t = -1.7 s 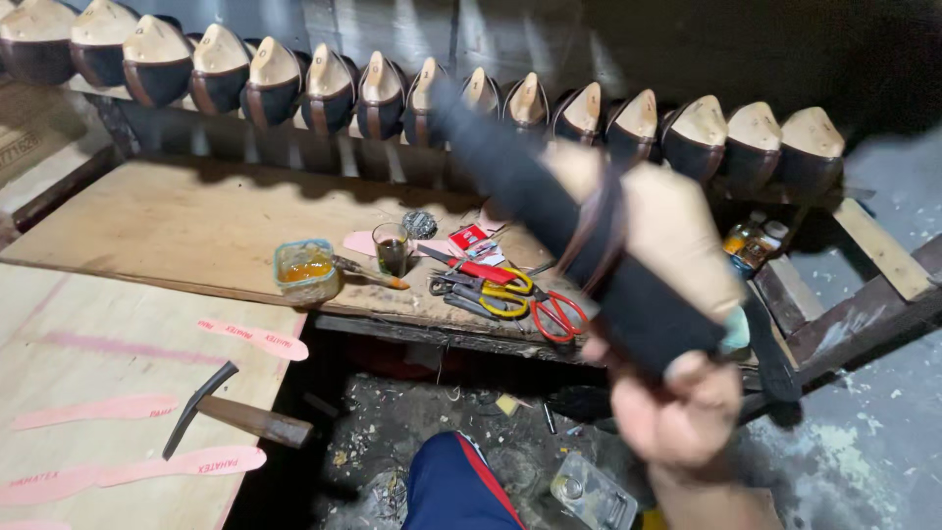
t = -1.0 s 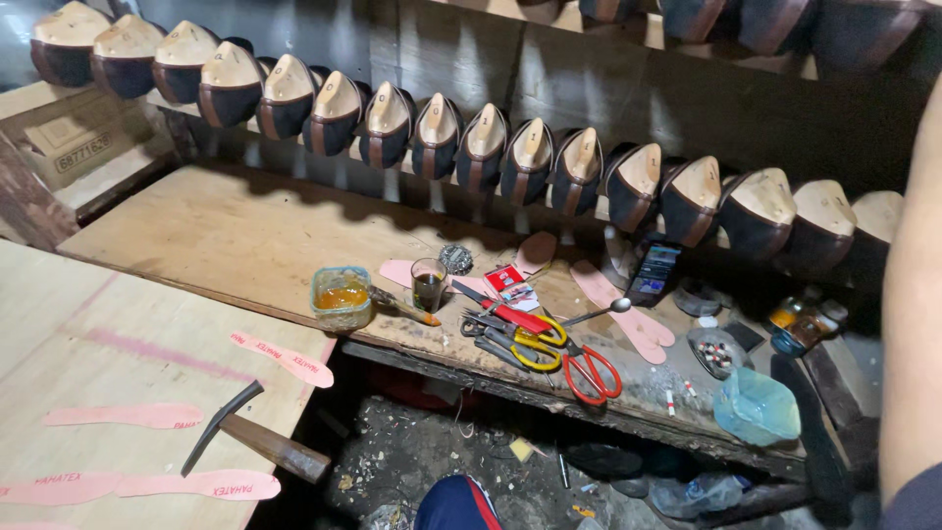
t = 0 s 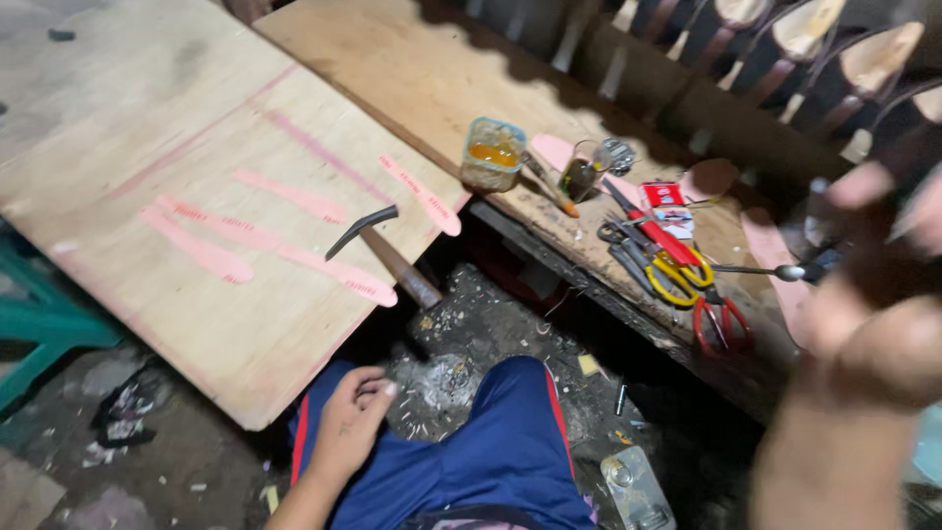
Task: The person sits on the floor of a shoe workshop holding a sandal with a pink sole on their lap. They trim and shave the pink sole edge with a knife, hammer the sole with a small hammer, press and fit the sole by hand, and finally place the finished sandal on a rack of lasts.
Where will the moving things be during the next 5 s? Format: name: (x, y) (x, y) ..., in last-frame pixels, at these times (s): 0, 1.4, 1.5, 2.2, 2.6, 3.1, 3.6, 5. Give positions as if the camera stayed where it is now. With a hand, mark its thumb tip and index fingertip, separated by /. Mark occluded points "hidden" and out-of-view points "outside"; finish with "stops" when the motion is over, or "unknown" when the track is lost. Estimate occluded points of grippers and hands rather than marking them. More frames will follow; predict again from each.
black shoe with brown strap on wooden last: (883, 236) (396, 416) (395, 416) (400, 417) (423, 406) (416, 412) (431, 408) (432, 410)
pink sole-shaped strip: (199, 246) (199, 246) (199, 246) (217, 347) (379, 370) (450, 448) (463, 381) (441, 408)
left hand: (390, 391)/(384, 372) (279, 301)/(254, 267) (275, 291)/(250, 252) (228, 395)/(179, 378) (374, 444)/(368, 426) (383, 449)/(365, 412) (364, 419)/(370, 379) (365, 418)/(359, 389)
right hand: (896, 224)/outside (422, 396)/(426, 377) (422, 394)/(426, 377) (433, 393)/(434, 378) (426, 447)/(421, 421) (509, 412)/(497, 398) (534, 387)/(529, 374) (512, 394)/(510, 382)

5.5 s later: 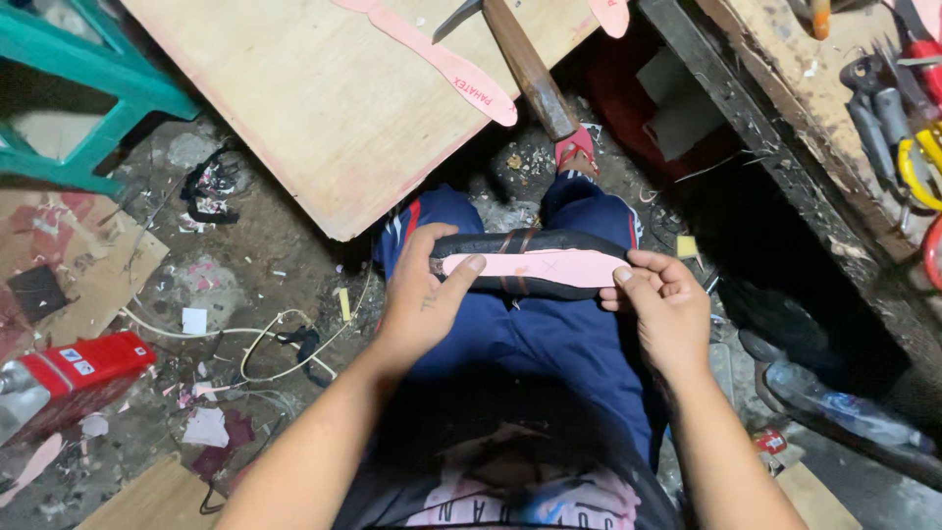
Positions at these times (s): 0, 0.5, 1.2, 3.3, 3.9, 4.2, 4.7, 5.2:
black shoe with brown strap on wooden last: (530, 266) (528, 265) (533, 270) (507, 228) (521, 248) (524, 247) (525, 242) (535, 243)
pink sole-shaped strip: (533, 266) (534, 268) (537, 278) (493, 244) (518, 245) (525, 242) (520, 239) (539, 237)
wooden-handled hammer: (524, 62) (524, 62) (524, 62) hidden (571, 277) (669, 307) (596, 271) (525, 276)
left hand: (475, 261)/(453, 230) (475, 265)/(453, 234) (504, 282)/(494, 237) (475, 228)/(445, 199) (476, 234)/(454, 214) (474, 231)/(451, 212) (473, 231)/(461, 209) (434, 210)/(464, 207)
right hand: (628, 271)/(628, 259) (622, 275)/(624, 277) (561, 289)/(589, 235) (543, 239)/(563, 199) (582, 327)/(598, 308) (564, 328)/(580, 310) (588, 329)/(602, 320) (524, 319)/(545, 310)

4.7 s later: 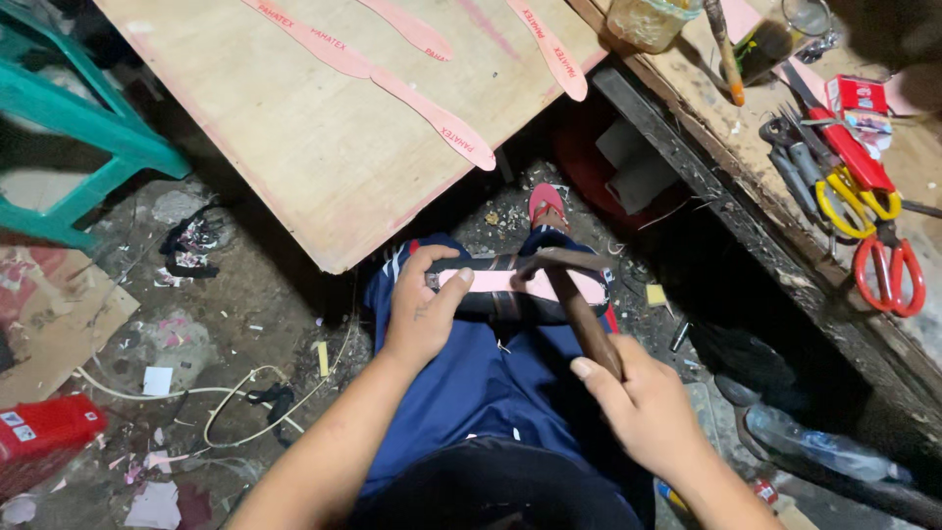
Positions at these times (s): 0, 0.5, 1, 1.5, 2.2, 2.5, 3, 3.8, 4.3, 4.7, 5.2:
black shoe with brown strap on wooden last: (515, 286) (525, 286) (528, 287) (530, 290) (535, 287) (538, 290) (532, 289) (531, 291) (538, 303) (540, 322) (548, 313)
pink sole-shaped strip: (512, 281) (530, 278) (534, 282) (531, 281) (546, 280) (548, 281) (539, 281) (539, 286) (545, 303) (560, 341) (564, 327)
wooden-handled hammer: (581, 317) (511, 323) (498, 323) (602, 321) (731, 345) (706, 343) (651, 337) (731, 329) (683, 328) (554, 134) (534, 137)
left hand: (467, 276)/(455, 256) (430, 256)/(457, 254) (417, 253)/(461, 258) (498, 325)/(495, 272) (499, 322)/(533, 251) (500, 325)/(535, 251) (499, 325)/(535, 251) (495, 324)/(498, 273) (505, 350)/(502, 286) (528, 368)/(530, 286) (532, 347)/(526, 290)
right hand: (581, 366)/(593, 358) (518, 359)/(537, 351) (514, 369)/(522, 310) (594, 359)/(618, 312) (682, 370)/(722, 337) (651, 378)/(671, 342) (610, 372)/(635, 325) (656, 358)/(673, 338) (658, 364)/(670, 345) (555, 186)/(577, 131) (626, 113)/(636, 104)

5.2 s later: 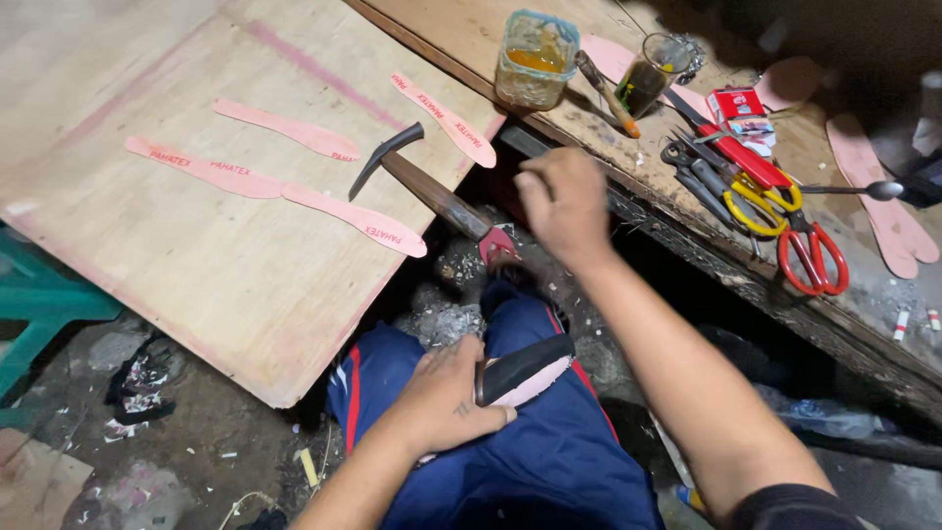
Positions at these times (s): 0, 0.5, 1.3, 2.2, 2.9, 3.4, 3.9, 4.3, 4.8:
black shoe with brown strap on wooden last: (508, 377) (464, 395) (423, 441) (428, 440) stops
pink sole-shaped strip: (527, 387) (474, 409) (427, 434) (432, 429) stops
red-handled knife: (732, 147) (711, 132) (631, 318) (506, 471) (508, 475) (513, 484) (522, 487) (524, 494) (528, 498)
left hand: (501, 418)/(482, 358) (433, 369)/(471, 364) (348, 372)/(415, 362) (355, 366)/(421, 376) (364, 368)/(417, 371) (363, 370)/(417, 373) stops
right hand: (527, 176)/(533, 166) (739, 137)/(747, 120) (641, 330)/(609, 319) (503, 482)/(480, 442) (512, 493)/(491, 453) (515, 500)/(493, 458) (523, 503)/(503, 461) (524, 511)/(501, 468) (531, 517)/(507, 473)

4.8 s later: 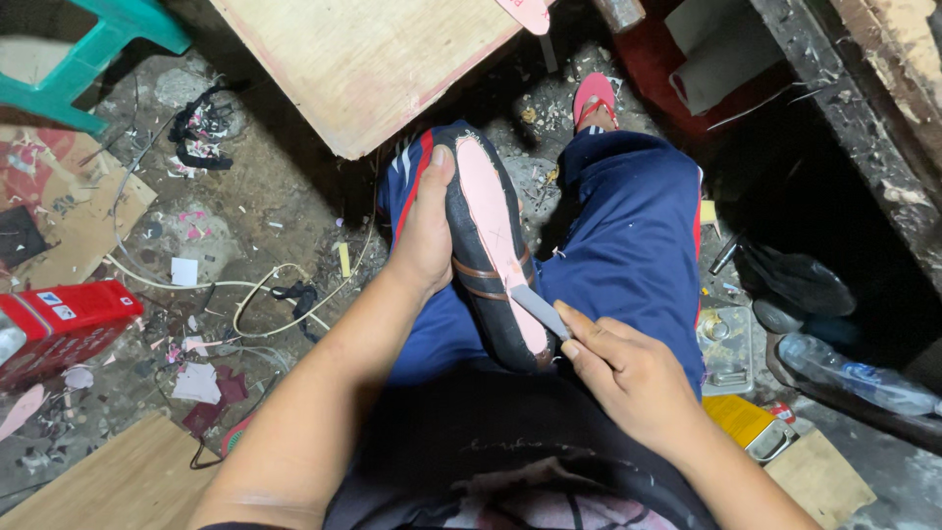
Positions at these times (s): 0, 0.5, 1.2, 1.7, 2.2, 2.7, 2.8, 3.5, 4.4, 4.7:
black shoe with brown strap on wooden last: (495, 250) (507, 237) (521, 247) (522, 247) (522, 248) (519, 249) (518, 250) (523, 247) (530, 247) (512, 255)
pink sole-shaped strip: (499, 244) (511, 229) (521, 244) (519, 242) (519, 243) (523, 245) (522, 246) (535, 252) (541, 246) (517, 264)
red-handled knife: (574, 336) (650, 313) (607, 313) (595, 308) (594, 308) (604, 320) (610, 332) (629, 276) (664, 317) (649, 282)
left hand: (437, 149)/(500, 178) (449, 175)/(491, 162) (475, 206)/(494, 170) (478, 206)/(502, 174) (481, 209)/(508, 180) (483, 212)/(505, 180) (483, 213)/(504, 179) (520, 240)/(534, 187) (492, 199)/(502, 169) (458, 155)/(550, 156)
right hand: (571, 353)/(560, 307) (631, 345)/(650, 284) (610, 354)/(601, 301) (598, 337)/(587, 290) (600, 338)/(590, 292) (606, 347)/(596, 302) (621, 361)/(607, 312) (596, 309)/(616, 277) (621, 338)/(628, 317) (625, 314)/(635, 273)

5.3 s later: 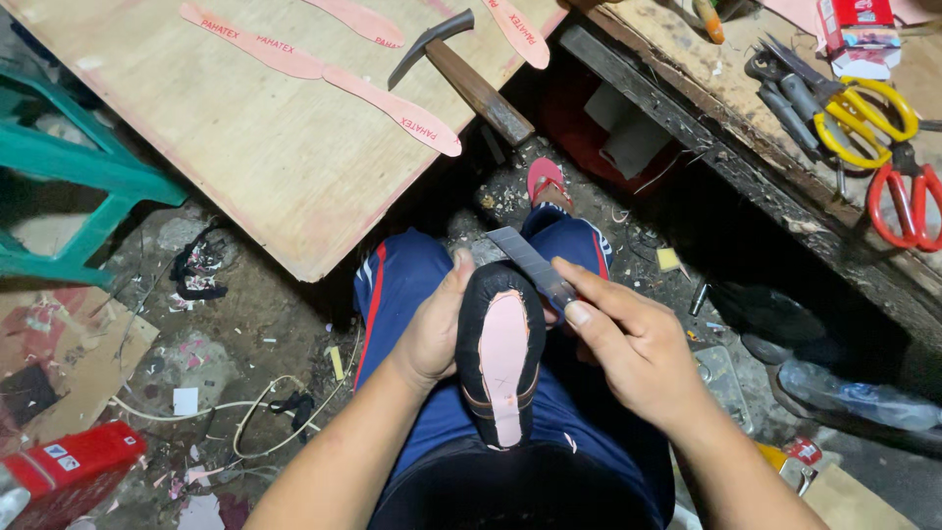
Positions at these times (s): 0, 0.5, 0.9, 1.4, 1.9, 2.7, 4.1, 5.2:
black shoe with brown strap on wooden last: (500, 353) (503, 356) (504, 360) (507, 362) (504, 361) (492, 293) (519, 344) (532, 362)
pink sole-shaped strip: (503, 365) (504, 366) (507, 370) (510, 373) (505, 370) (506, 288) (537, 340) (550, 357)
red-handled knife: (567, 302) (554, 297) (555, 303) (554, 306) (552, 308) (566, 306) (531, 391) (576, 431)
left hand: (461, 253)/(537, 273) (464, 255)/(524, 264) (468, 261)/(533, 271) (480, 268)/(539, 271) (471, 269)/(533, 267) (425, 299)/(462, 239) (503, 399)/(475, 308) (520, 417)/(488, 320)
right hand: (578, 311)/(561, 267) (568, 314)/(552, 267) (565, 329)/(549, 280) (565, 329)/(549, 282) (559, 330)/(541, 282) (573, 350)/(567, 294) (544, 424)/(531, 373) (591, 465)/(579, 410)

